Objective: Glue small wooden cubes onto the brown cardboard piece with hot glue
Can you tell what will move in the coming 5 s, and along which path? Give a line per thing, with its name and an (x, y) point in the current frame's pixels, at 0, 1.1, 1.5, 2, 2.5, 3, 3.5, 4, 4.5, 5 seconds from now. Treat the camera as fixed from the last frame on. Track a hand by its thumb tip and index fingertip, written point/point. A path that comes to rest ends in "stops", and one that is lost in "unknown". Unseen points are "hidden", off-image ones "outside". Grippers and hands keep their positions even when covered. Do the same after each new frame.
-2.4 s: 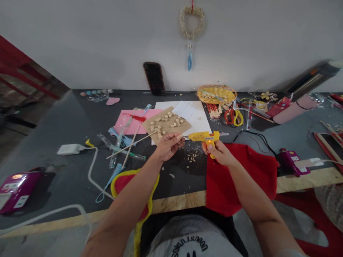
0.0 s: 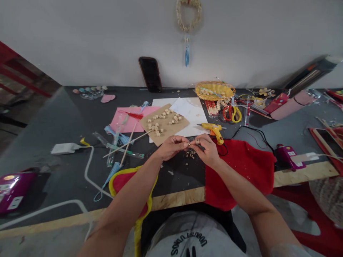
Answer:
small wooden cube piece: (188, 143) (189, 145) (188, 146) (189, 145) (189, 146) (189, 144) (189, 144) (189, 145) (187, 142) (179, 134)
left hand: (188, 145)/(189, 145) (189, 146)/(189, 146) (189, 148)/(188, 150) (190, 146)/(189, 148) (190, 148)/(190, 149) (190, 146)/(189, 147) (190, 146)/(190, 146) (190, 147)/(190, 146) (187, 143)/(188, 143) (178, 134)/(179, 136)
right hand: (191, 145)/(190, 145) (192, 146)/(191, 148) (190, 150)/(187, 144) (191, 148)/(190, 145) (190, 148)/(189, 147) (191, 147)/(190, 145) (191, 147)/(189, 145) (190, 148)/(188, 146) (194, 145)/(191, 140) (216, 133)/(221, 135)

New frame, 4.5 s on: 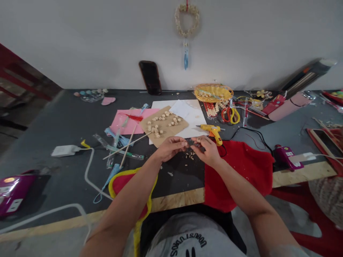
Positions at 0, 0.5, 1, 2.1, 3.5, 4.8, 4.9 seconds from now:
yellow hot glue gun: (212, 130) (212, 129) (212, 125) (202, 134) stops
small wooden cube piece: (186, 143) (179, 135) stops
left hand: (186, 144)/(187, 145) (178, 136)/(179, 137) (177, 136)/(176, 137) (176, 131)/(176, 134) (178, 133)/(175, 137) stops
right hand: (193, 146)/(190, 141) (215, 135)/(220, 136) (216, 132)/(221, 130) (204, 142)/(198, 145) (204, 143)/(200, 147) (203, 143)/(199, 145) (203, 142)/(199, 144)

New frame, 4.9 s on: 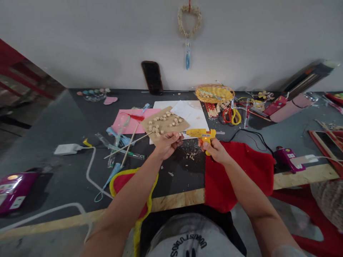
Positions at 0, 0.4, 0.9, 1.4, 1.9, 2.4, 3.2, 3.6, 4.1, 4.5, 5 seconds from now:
yellow hot glue gun: (203, 134) (208, 129) stops
small wooden cube piece: (180, 133) (180, 133) (181, 134) (181, 134) (188, 144) (187, 147) stops
left hand: (180, 135)/(178, 137) (179, 134)/(177, 137) (180, 134)/(178, 137) (181, 135)/(179, 138) (188, 144)/(187, 147) (189, 146)/(188, 149) (188, 146)/(187, 149) (189, 146)/(187, 149) (190, 149)/(188, 151) (190, 149)/(188, 152) (189, 147)/(189, 149)
right hand: (204, 143)/(200, 145) (210, 133)/(209, 134) (216, 131)/(215, 130) (189, 158)/(191, 157) (193, 148)/(192, 147) (190, 150)/(188, 148) (192, 149)/(191, 150) (193, 148)/(192, 146) (191, 151)/(188, 147) (190, 151)/(188, 148) (192, 149)/(190, 147)

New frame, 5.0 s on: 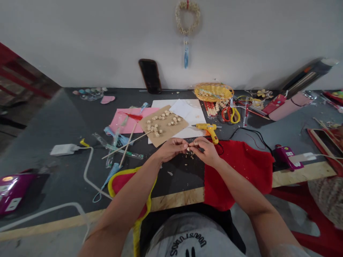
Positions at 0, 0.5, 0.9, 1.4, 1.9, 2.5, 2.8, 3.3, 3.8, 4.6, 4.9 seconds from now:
yellow hot glue gun: (208, 128) (208, 128) (208, 128) (208, 128) (208, 128) (209, 128) (210, 123) (215, 128) (207, 135) stops
small wooden cube piece: (188, 148) (189, 147) (189, 146) (189, 146) (189, 145) (185, 139) (184, 139) (183, 137) stops
left hand: (188, 146)/(188, 148) (189, 144)/(189, 147) (190, 144)/(189, 148) (190, 143)/(189, 148) (189, 145)/(188, 147) (183, 139)/(184, 141) (183, 139)/(184, 141) (181, 137)/(183, 139) stops
right hand: (191, 148)/(189, 147) (192, 146)/(189, 146) (193, 146)/(190, 147) (189, 150)/(189, 146) (191, 150)/(190, 143) (209, 137)/(213, 133) (214, 132)/(220, 127) (214, 136)/(208, 137) (211, 142)/(205, 146) stops

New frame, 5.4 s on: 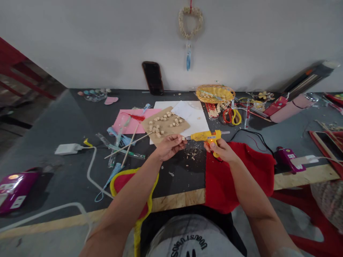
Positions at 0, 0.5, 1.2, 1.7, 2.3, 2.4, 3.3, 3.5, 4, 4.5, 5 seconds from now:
small wooden cube piece: (183, 138) (184, 138) (185, 139) (185, 139) (190, 147) stops
left hand: (182, 139)/(183, 140) (183, 139)/(185, 140) (183, 139)/(185, 141) (184, 140)/(185, 142) (190, 147)/(190, 149) (190, 147)/(190, 149) (190, 148)/(190, 149) (190, 147)/(190, 149) (190, 147)/(190, 149) (188, 145)/(188, 147) (190, 147)/(190, 150)
right hand: (212, 144)/(207, 148) (209, 136)/(205, 133) (205, 139)/(204, 138) (193, 154)/(193, 155) (193, 149)/(192, 149) (193, 149)/(191, 149) (193, 149)/(192, 150) (194, 148)/(193, 148) (194, 149)/(193, 151) (205, 139)/(204, 139) (191, 151)/(190, 148)

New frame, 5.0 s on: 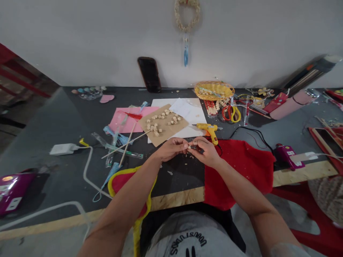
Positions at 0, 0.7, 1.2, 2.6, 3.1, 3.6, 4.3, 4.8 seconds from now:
small wooden cube piece: (189, 146) (189, 145) (184, 138) (180, 135) stops
left hand: (188, 146)/(188, 148) (190, 147)/(189, 148) (184, 139)/(185, 140) (180, 135)/(180, 137) stops
right hand: (190, 149)/(189, 146) (190, 148)/(189, 146) (208, 133)/(213, 128) (210, 138)/(205, 146) (209, 139)/(206, 147) (209, 139)/(206, 147) (210, 131)/(211, 127) (219, 134)/(215, 133)

